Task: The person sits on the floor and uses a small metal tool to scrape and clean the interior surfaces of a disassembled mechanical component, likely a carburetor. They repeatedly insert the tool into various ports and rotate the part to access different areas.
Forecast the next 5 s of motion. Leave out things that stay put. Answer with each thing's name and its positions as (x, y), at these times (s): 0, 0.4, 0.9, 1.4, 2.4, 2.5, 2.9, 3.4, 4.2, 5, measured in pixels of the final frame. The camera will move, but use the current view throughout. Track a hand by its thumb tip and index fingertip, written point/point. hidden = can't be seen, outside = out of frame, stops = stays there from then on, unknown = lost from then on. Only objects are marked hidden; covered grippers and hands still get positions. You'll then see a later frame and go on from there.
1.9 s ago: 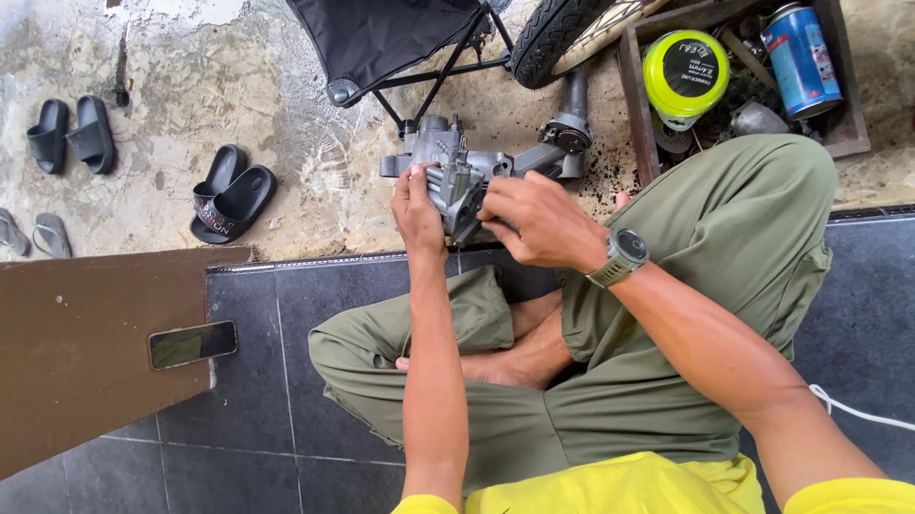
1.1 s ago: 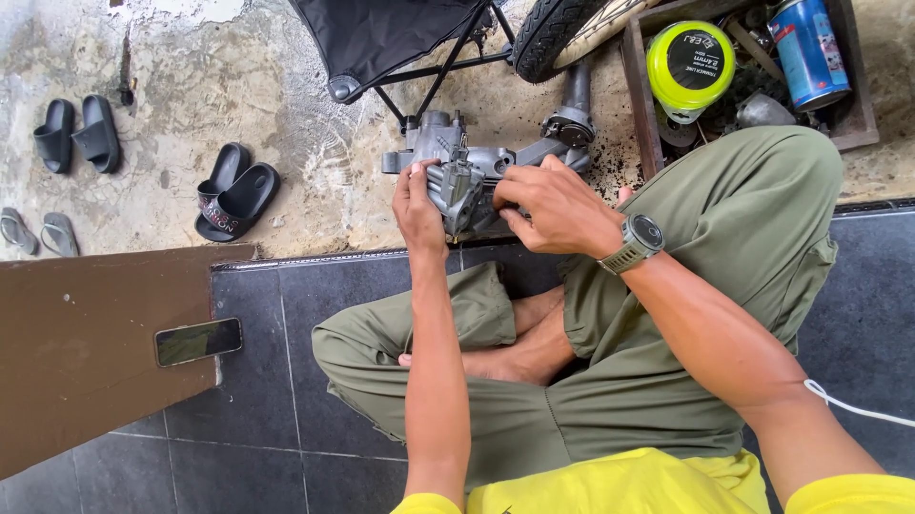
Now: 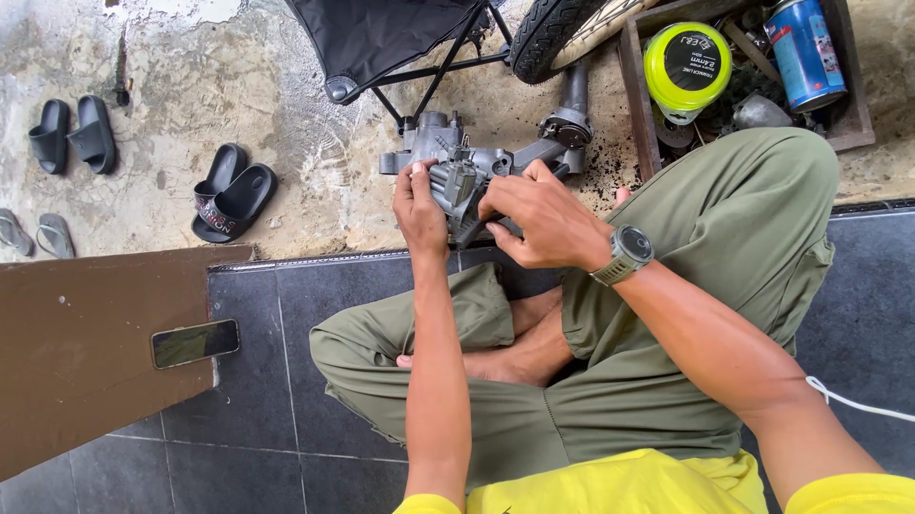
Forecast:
grey metal carburetor: (456, 188) (458, 187) (466, 182) (477, 183) (469, 182) (470, 182) (466, 184) (468, 184) (468, 183) (462, 178)
slim dark cleaning brush tool: (478, 226) (479, 215) (488, 208) (499, 200) (495, 190) (494, 197) (484, 212) (504, 189) (499, 193) (495, 189)
right hand: (492, 227)/(482, 218) (491, 213)/(486, 207) (500, 206)/(499, 204) (508, 199)/(508, 196) (500, 187)/(501, 180) (497, 193)/(499, 185) (489, 201)/(492, 198) (513, 179)/(515, 184) (510, 188)/(511, 188) (503, 187)/(498, 182)

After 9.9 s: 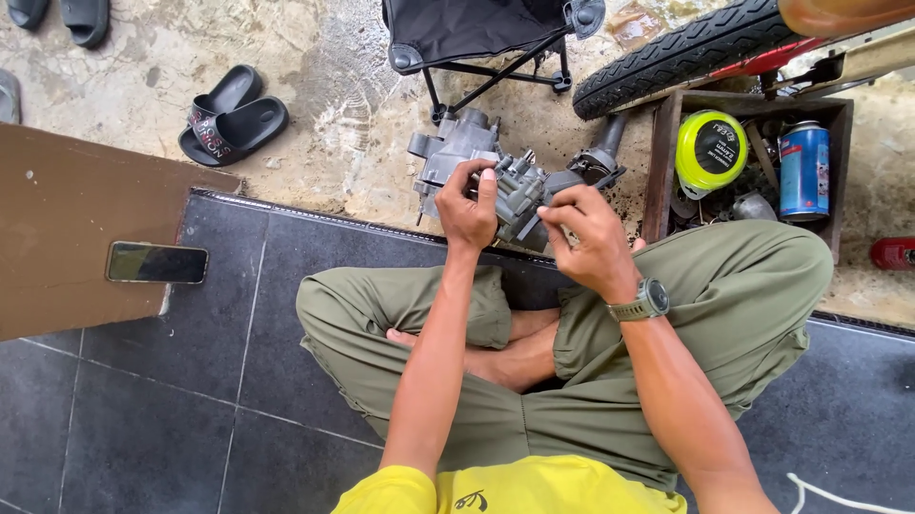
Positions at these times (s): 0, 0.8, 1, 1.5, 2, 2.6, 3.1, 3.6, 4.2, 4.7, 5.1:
grey metal carburetor: (515, 188) (517, 189) (517, 189) (517, 190) (518, 189) (519, 190) (519, 190) (521, 188) (515, 200) stops
slim dark cleaning brush tool: (533, 221) (547, 208) (542, 212) (531, 224) (551, 203) (569, 191) (566, 190) (570, 186) (554, 202) stops
left hand: (487, 170)/(494, 163) (486, 170)/(495, 163) (485, 171)/(495, 164) (487, 172)/(496, 164) (486, 171)/(496, 163) (485, 173)/(497, 165) (484, 174)/(496, 164) (490, 171)/(496, 154) (515, 206)/(495, 180) (531, 213)/(507, 182) (537, 214)/(514, 181)
right hand: (543, 216)/(539, 217) (560, 205)/(556, 210) (554, 210)/(551, 215) (543, 220)/(538, 222) (563, 203)/(558, 205) (583, 194)/(575, 188) (577, 196)/(568, 188) (587, 193)/(578, 185) (568, 207)/(555, 202) (571, 213)/(565, 211) (568, 208)/(559, 213)

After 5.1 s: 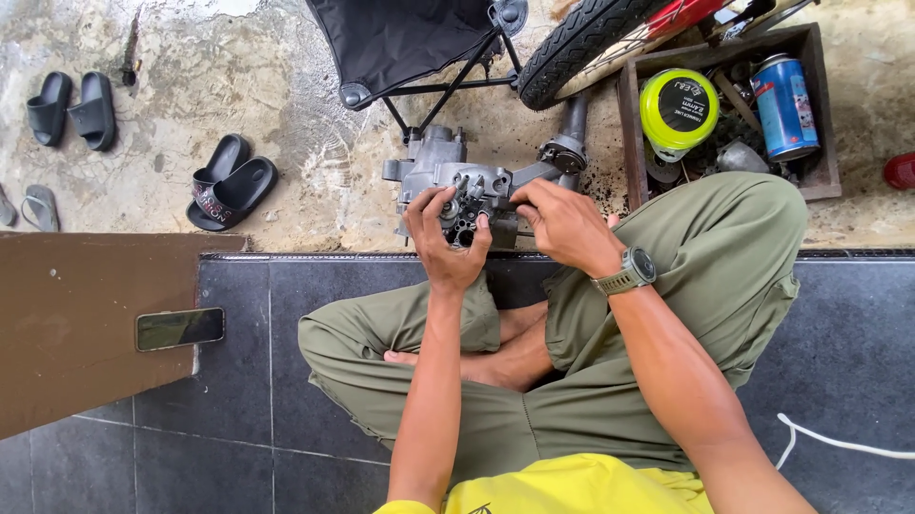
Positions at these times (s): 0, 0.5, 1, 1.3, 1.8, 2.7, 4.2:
left hand: (485, 216)/(454, 190) (492, 229)/(450, 191) (491, 229)/(449, 190) (491, 231)/(451, 191) (489, 231)/(450, 191) (485, 240)/(453, 182) (463, 228)/(441, 171)
right hand: (518, 203)/(514, 209) (522, 208)/(522, 208) (523, 202)/(522, 206) (525, 202)/(529, 201) (522, 206)/(520, 208) (531, 200)/(531, 201) (519, 211)/(515, 211)

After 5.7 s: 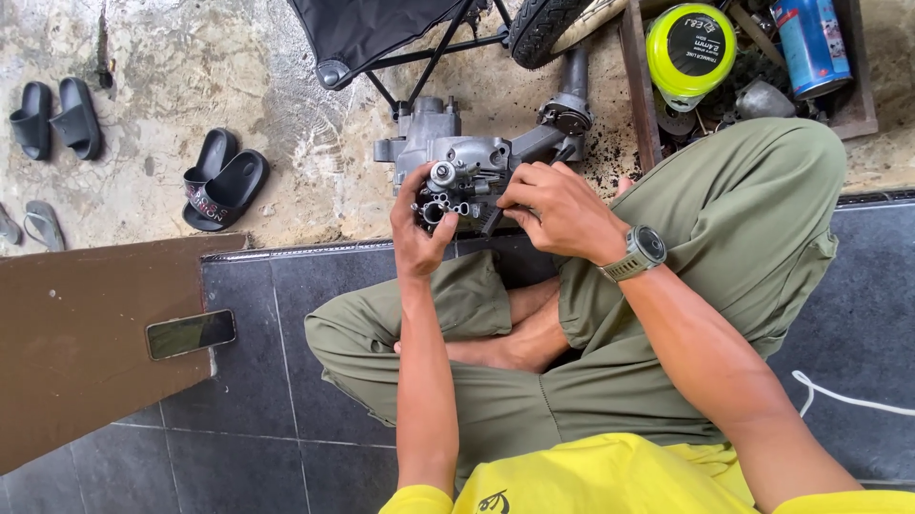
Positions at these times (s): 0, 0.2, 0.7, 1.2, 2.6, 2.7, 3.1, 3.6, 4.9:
slim dark cleaning brush tool: (495, 216) (502, 205) (517, 191) (511, 197) (503, 204) (511, 198) (503, 204) stops
right hand: (503, 210)/(505, 211) (508, 198)/(511, 200) (525, 188)/(525, 187) (519, 196)/(518, 196) (514, 204)/(513, 203) (519, 202)/(523, 196) (513, 202)/(513, 200) stops

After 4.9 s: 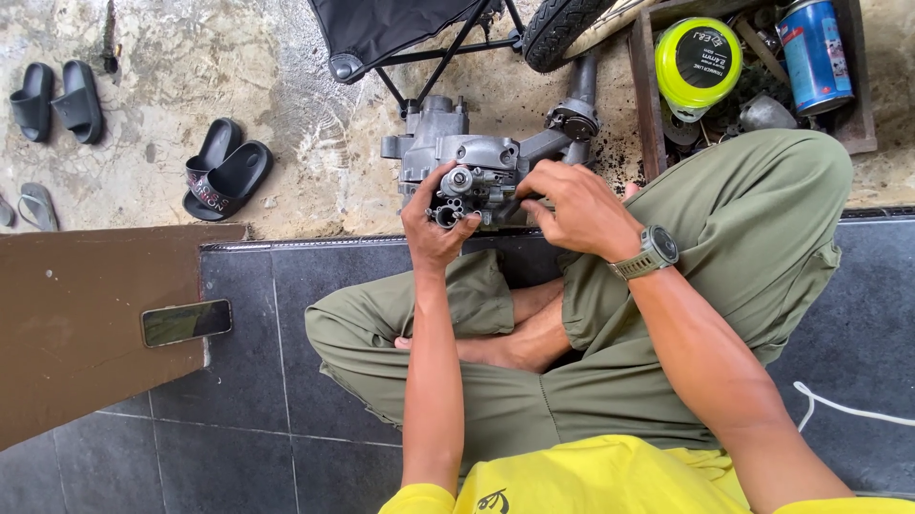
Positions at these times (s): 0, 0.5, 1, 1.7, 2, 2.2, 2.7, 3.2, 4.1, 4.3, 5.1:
right hand: (524, 199)/(518, 195) (524, 208)/(519, 202) (518, 213)/(516, 209) (530, 202)/(532, 196) (531, 202)/(531, 197) (520, 211)/(518, 211) (518, 223)/(518, 219) (527, 202)/(528, 200) (520, 206)/(520, 200) (513, 209)/(514, 201) (504, 207)/(510, 201)

